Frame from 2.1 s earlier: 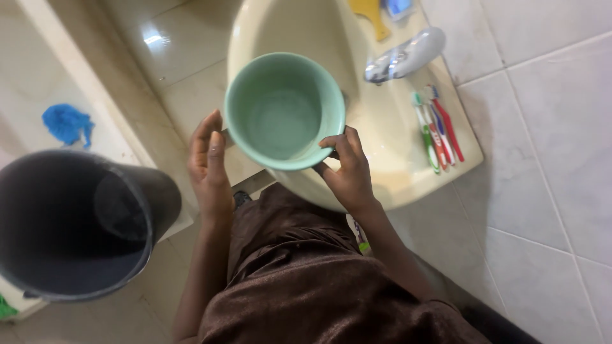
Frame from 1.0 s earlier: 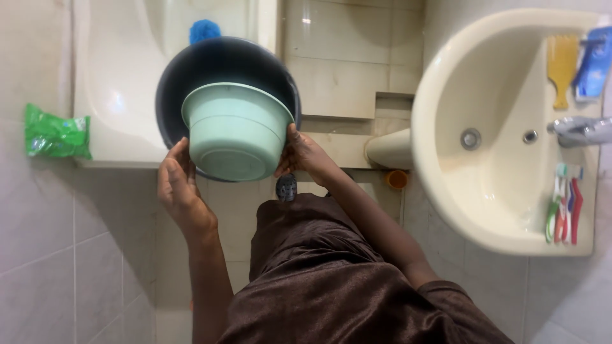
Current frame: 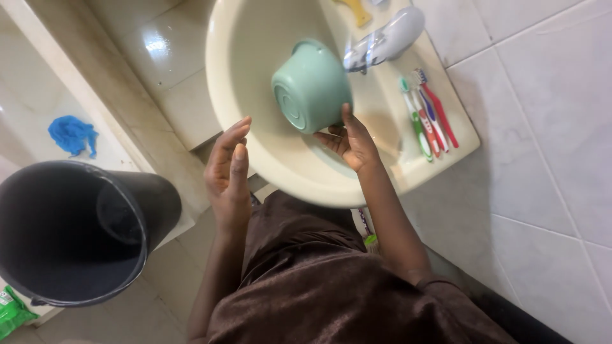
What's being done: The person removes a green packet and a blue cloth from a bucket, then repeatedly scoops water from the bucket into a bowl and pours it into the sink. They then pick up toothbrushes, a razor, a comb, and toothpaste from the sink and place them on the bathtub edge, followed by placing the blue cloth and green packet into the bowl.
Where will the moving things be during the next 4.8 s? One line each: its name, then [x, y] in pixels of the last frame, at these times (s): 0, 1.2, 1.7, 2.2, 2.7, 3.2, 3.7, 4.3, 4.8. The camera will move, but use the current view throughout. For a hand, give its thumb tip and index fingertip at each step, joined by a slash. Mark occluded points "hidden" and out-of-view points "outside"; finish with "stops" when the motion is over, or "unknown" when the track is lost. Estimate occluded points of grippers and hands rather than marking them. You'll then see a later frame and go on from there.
mint green plastic bowl: [312, 87] [171, 182] [115, 240] [95, 219] [102, 134] [119, 99] [159, 20] [192, 14] [182, 33]
black bucket: [81, 232] [81, 232] [81, 232] [81, 232] [97, 212] [106, 193] [121, 109] [160, 66] [149, 69]
left hand: [242, 148]/[248, 130] [111, 230]/[125, 205] [41, 313]/[61, 278] [50, 298]/[52, 281] [99, 262]/[83, 273] [89, 246]/[67, 241] [95, 156]/[75, 146] [138, 96]/[134, 90] [141, 91]/[121, 81]
right hand: [346, 103]/[329, 113] [224, 207]/[226, 184] [144, 212]/[161, 211] [136, 208]/[151, 203] [148, 158]/[156, 157] [150, 133]/[159, 133] [172, 58]/[184, 61] [187, 31]/[202, 37] [181, 51]/[196, 55]

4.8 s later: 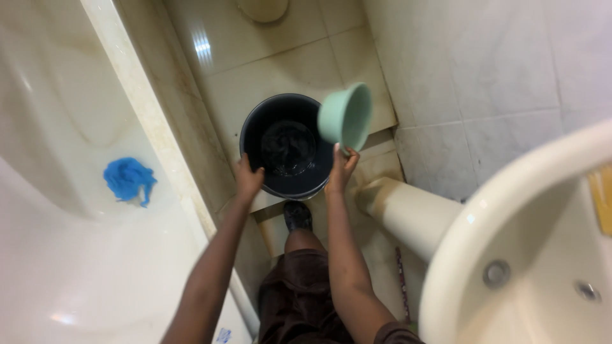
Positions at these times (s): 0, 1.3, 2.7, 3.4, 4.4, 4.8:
mint green plastic bowl: [346, 118] outside [527, 296] stops
green and white toothbrush: outside outside outside outside outside [227, 310]
left hand: [265, 162]/[243, 143] outside outside outside outside [223, 326]/[220, 318]
right hand: [339, 141]/[347, 141] outside outside outside outside [233, 302]/[237, 295]

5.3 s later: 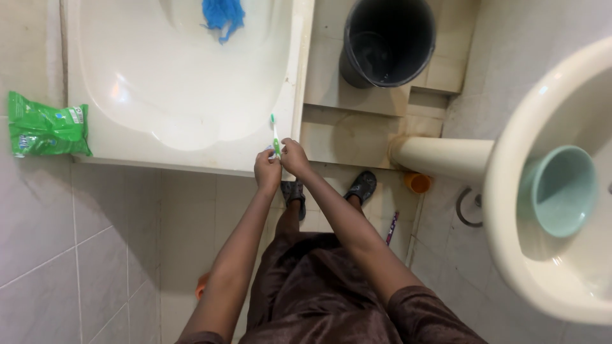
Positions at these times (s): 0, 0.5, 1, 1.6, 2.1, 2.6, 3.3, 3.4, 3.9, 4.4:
white toothbrush with red grip: outside outside outside [606, 307] [590, 302] [585, 282] [277, 170] [264, 164] [261, 149] [263, 138]
left hand: [278, 150]/[275, 141] [428, 238]/[434, 224] outside outside [608, 319]/[604, 298] outside [285, 181]/[284, 176] [269, 175]/[267, 170] [263, 157]/[258, 155] [279, 154]/[269, 152]
right hand: [284, 152]/[282, 140] [435, 239]/[434, 223] outside [611, 339]/outside [610, 334]/outside outside [295, 198]/[296, 184] [282, 185]/[283, 168] [269, 158]/[273, 148] [290, 158]/[293, 138]

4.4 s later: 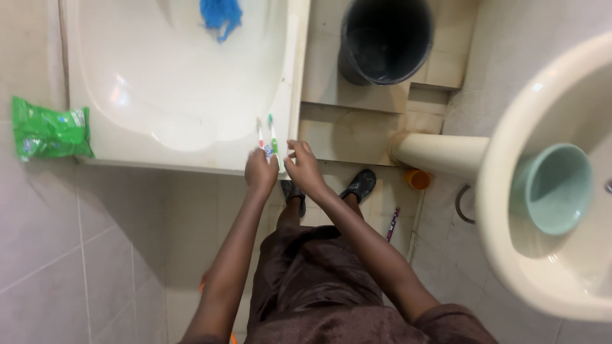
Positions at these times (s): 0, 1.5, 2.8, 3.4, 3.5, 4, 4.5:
blue and white toothbrush: hidden [589, 268] [314, 165] [249, 156] [254, 155] [257, 153] [252, 145]
left hand: [275, 155]/[266, 155] [587, 303]/[594, 279] [324, 182]/[320, 172] [249, 164]/[246, 161] [254, 164]/[251, 163] [259, 163]/[254, 159] [462, 234]/[466, 221]
right hand: [284, 157]/[286, 139] [605, 311]/outside [336, 190]/[335, 179] [265, 161]/[260, 148] [264, 161]/[261, 149] [279, 168]/[278, 156] [466, 235]/[472, 221]

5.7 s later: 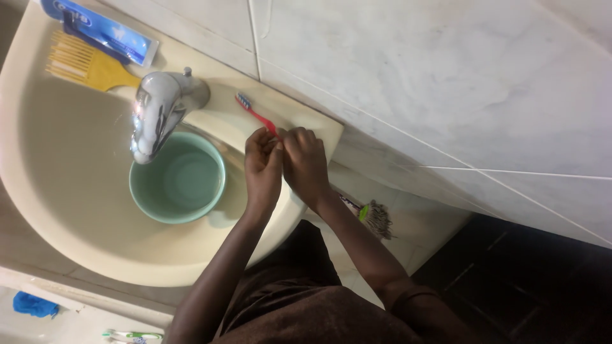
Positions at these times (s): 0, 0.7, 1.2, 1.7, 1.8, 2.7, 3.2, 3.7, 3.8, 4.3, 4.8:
red toothbrush: [269, 125] [119, 303] outside [137, 342] [134, 340] outside outside stops
dark blue razor: [94, 40] [94, 40] [94, 40] [94, 40] [94, 40] [94, 40] [94, 40] [94, 40] [94, 40] [111, 61] [104, 80]
left hand: [279, 146]/[267, 129] [136, 306]/[135, 295] outside outside outside outside outside [50, 280]/[35, 271] [58, 238]/[43, 226] [133, 91]/[106, 72] [110, 90]/[98, 81]
right hand: [283, 149]/[278, 130] [146, 319]/[138, 316] outside outside outside outside outside [53, 285]/[28, 279] [64, 242]/[41, 234] [148, 88]/[139, 77] [138, 105]/[121, 89]

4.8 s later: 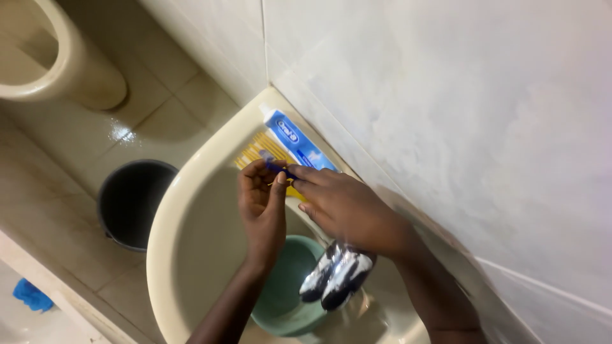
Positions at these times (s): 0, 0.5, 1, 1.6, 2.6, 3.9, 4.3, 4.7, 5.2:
dark blue razor: [278, 168] [161, 316] outside outside outside stops
yellow afro comb: [264, 156] [264, 156] [264, 156] [264, 156] [264, 156] [255, 163] [249, 167] [195, 221] outside
left hand: [279, 178]/[269, 163] [187, 307]/[174, 284] outside outside outside [263, 197]/[241, 174] [237, 179]/[226, 173] [174, 247]/[170, 226] outside
right hand: [306, 211]/[293, 185] outside/[185, 329] outside outside/[141, 340] outside [287, 203]/[275, 190] [280, 213]/[282, 198] [232, 277]/[230, 248] outside

